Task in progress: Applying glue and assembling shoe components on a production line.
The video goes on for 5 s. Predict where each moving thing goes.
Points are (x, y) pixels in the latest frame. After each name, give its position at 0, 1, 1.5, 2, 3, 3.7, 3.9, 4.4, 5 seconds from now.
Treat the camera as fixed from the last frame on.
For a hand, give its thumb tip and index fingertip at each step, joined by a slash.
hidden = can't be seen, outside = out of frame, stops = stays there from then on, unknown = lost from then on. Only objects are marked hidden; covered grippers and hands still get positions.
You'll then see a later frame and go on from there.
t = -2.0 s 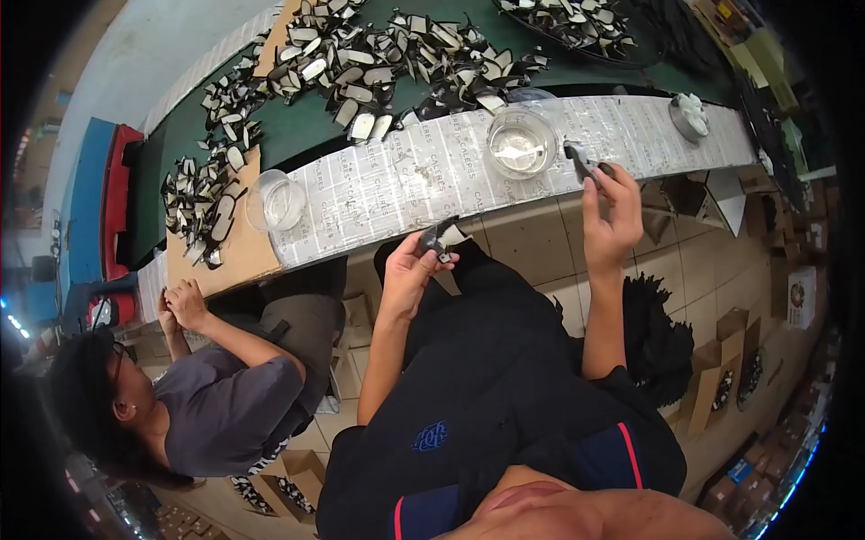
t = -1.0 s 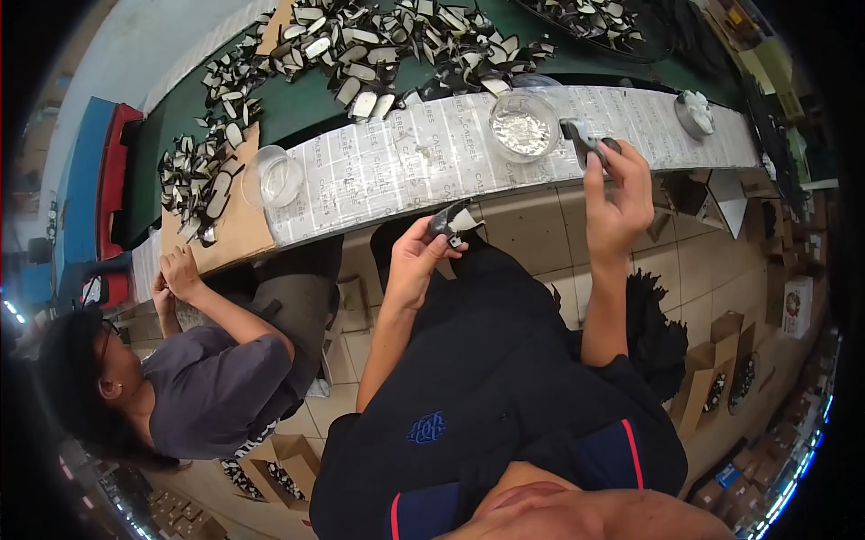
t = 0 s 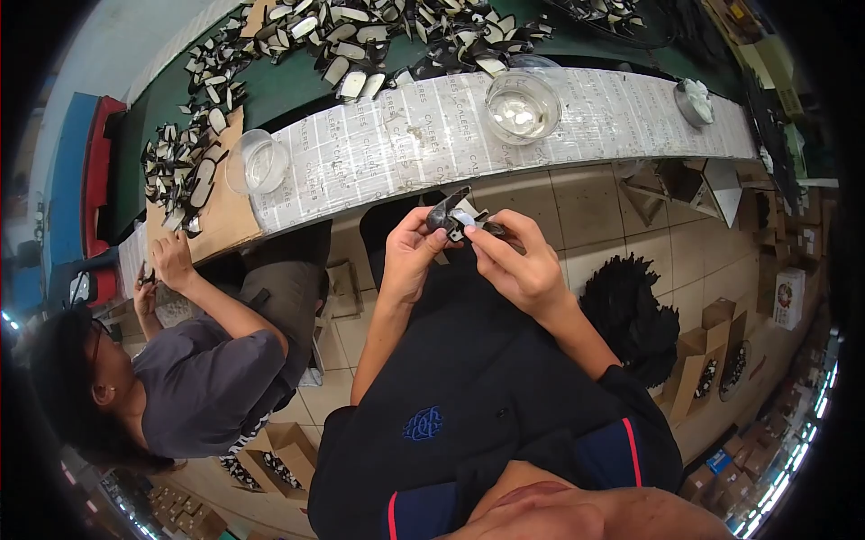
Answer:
metal clip applicator with white pad: (478, 227) (482, 215) (491, 198) (505, 204) (512, 193) (580, 121) (591, 99) (578, 100) (571, 98)
black and cream shoe heel: (451, 215) (456, 213) (462, 213) (457, 214) (454, 211) (414, 233) (410, 247) outside hidden
left hand: (445, 229)/(447, 213) (451, 227)/(453, 211) (453, 227)/(454, 212) (439, 224)/(449, 214) (436, 216)/(447, 214) (403, 245)/(424, 218) (405, 256)/(429, 223) outside (436, 48)/(432, 37)
right hand: (485, 243)/(475, 230) (495, 230)/(490, 209) (499, 216)/(493, 196) (516, 216)/(519, 193) (517, 211)/(522, 190) (597, 120)/(594, 111) (607, 103)/(604, 97) (590, 103)/(586, 97) (586, 102)/(583, 97)

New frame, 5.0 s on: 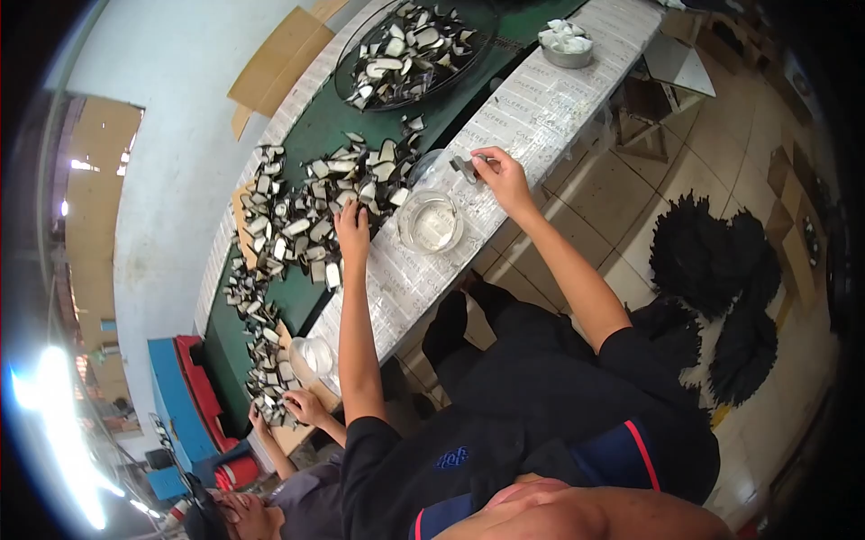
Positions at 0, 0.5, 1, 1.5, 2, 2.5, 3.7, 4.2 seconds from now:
metal clip applicator with white pad: (466, 169) (471, 170) (481, 176) (451, 280) (473, 274) (472, 258) (368, 270) (438, 300)
black and cream shoe heel: (351, 205) (343, 254) (393, 290) (413, 307) hidden hidden hidden hidden
left hand: (364, 208)/(357, 199) (346, 248)/(332, 237) (393, 288)/(379, 285) (400, 310)/(386, 306) (412, 356)/(412, 352) (436, 376)/(435, 373) (474, 414)/(489, 409) (398, 351)/(400, 353)
right hand: (478, 161)/(475, 157) (478, 159)/(475, 154) (496, 174)/(490, 162) (463, 277)/(455, 263) (481, 272)/(475, 260) (480, 250)/(472, 239) (368, 265)/(361, 264) (450, 279)/(441, 275)

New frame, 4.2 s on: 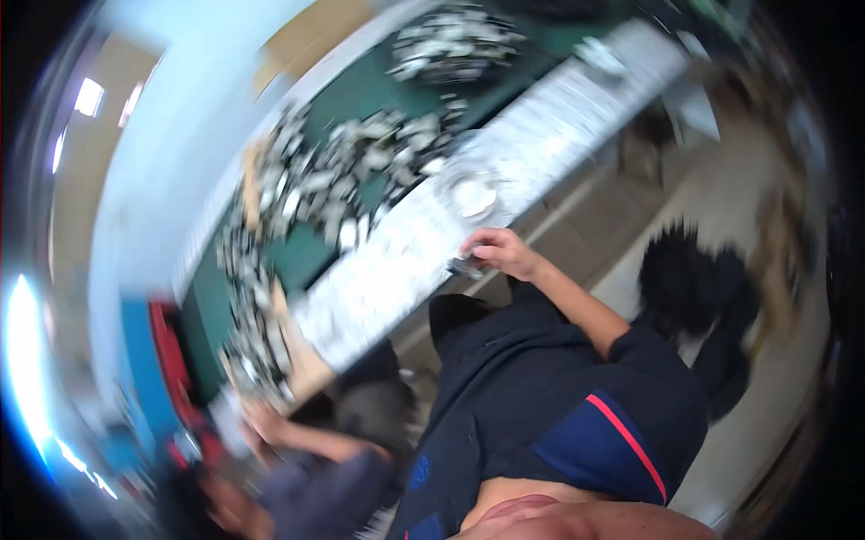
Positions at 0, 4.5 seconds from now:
metal clip applicator with white pad: (468, 265) (636, 352)
left hand: (395, 324)/(394, 327) (543, 224)/(549, 226)
right hand: (484, 245)/(475, 240) (637, 351)/(644, 349)

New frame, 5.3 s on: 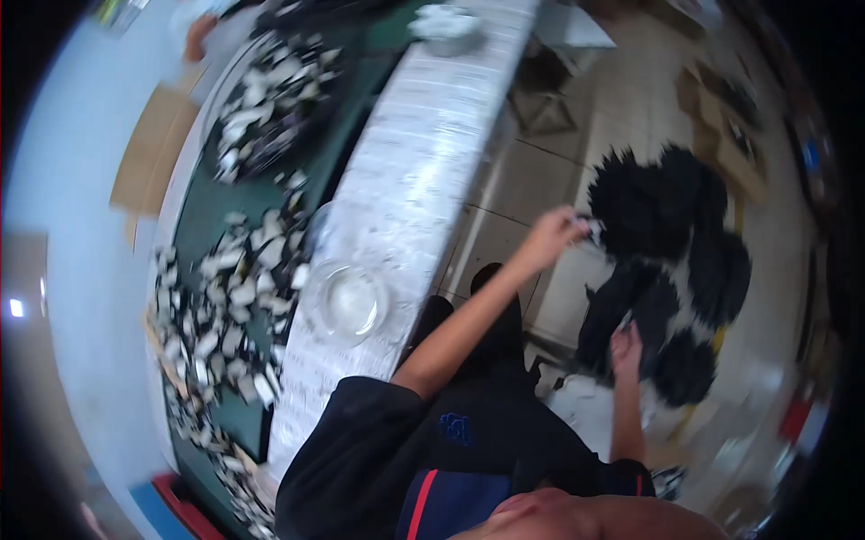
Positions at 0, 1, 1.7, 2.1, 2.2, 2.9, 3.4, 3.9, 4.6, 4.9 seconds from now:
metal clip applicator with white pad: (624, 324) (537, 241) (463, 466) (458, 467) (457, 469) (458, 458) (451, 453) (457, 437) (449, 463) (454, 450)
black and cream shoe heel: (587, 228) (420, 377) (444, 440) stops
left hand: (586, 225)/(582, 231) (415, 392)/(418, 369) (445, 456)/(437, 436) (449, 459)/(442, 442) (447, 458)/(442, 441) (444, 454)/(438, 432) unknown
right hand: (635, 325)/(630, 318) (553, 233)/(545, 222) (493, 468)/(473, 478) (487, 471)/(464, 480) (485, 472)/(461, 481) (488, 454)/(469, 458) (479, 457)/(455, 463) (480, 436)/(462, 431) (473, 462)/(454, 460) (478, 451)/(459, 451)

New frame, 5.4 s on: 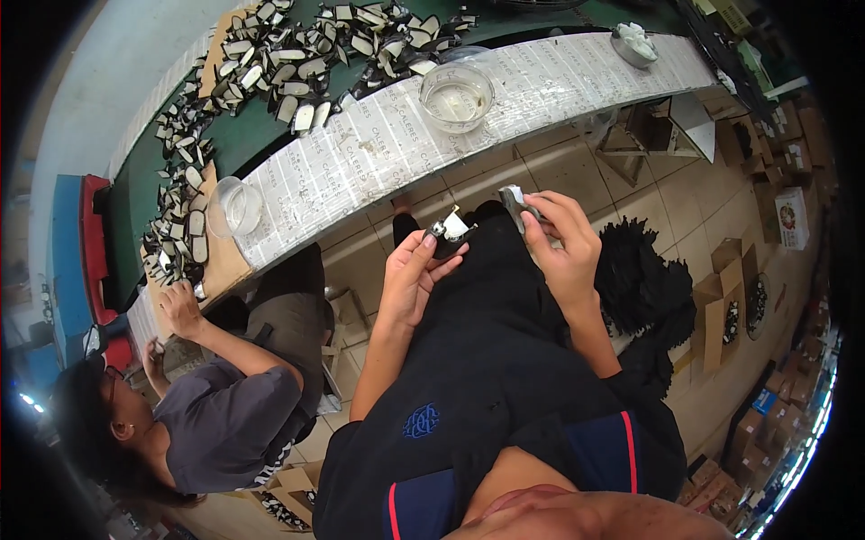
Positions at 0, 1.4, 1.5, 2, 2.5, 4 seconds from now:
metal clip applicator with white pad: (516, 205) (584, 250) (580, 252) (543, 253) (489, 251) (472, 232)
black and cream shoe heel: hidden (322, 72) (338, 85) (437, 249) (448, 254) (441, 228)
left hand: (428, 238)/(442, 236) (327, 65)/(319, 64) (331, 84)/(328, 80) (425, 268)/(418, 236) (434, 267)/(440, 247) (431, 239)/(436, 225)
right hand: (528, 217)/(531, 199) (591, 252)/(594, 242) (588, 254)/(591, 243) (562, 257)/(561, 242) (506, 269)/(510, 248) (487, 243)/(487, 221)

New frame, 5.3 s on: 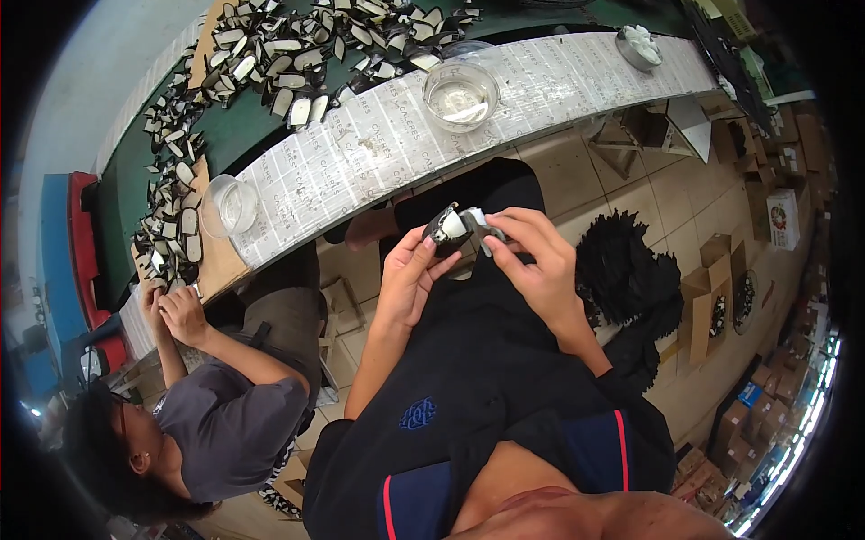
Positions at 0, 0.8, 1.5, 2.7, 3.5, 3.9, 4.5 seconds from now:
metal clip applicator with white pad: (478, 227) (499, 211) (459, 252) (566, 210) (585, 210) (589, 203) (567, 203)
black and cream shoe heel: (447, 228) (448, 230) (446, 240) (400, 272) hidden hidden hidden
black and cream shoe heel: hidden hidden hidden hidden hidden (365, 41) (316, 64)
left hand: (428, 238)/(442, 225) (427, 236)/(441, 228) (431, 252)/(441, 222) (389, 269)/(410, 247) outside (381, 60)/(378, 45) (310, 63)/(301, 54)
right hand: (493, 241)/(494, 217) (508, 231)/(511, 210) (473, 282)/(466, 261) (596, 213)/(589, 196) (606, 217)/(602, 204) (609, 210)/(603, 198) (586, 207)/(580, 194)

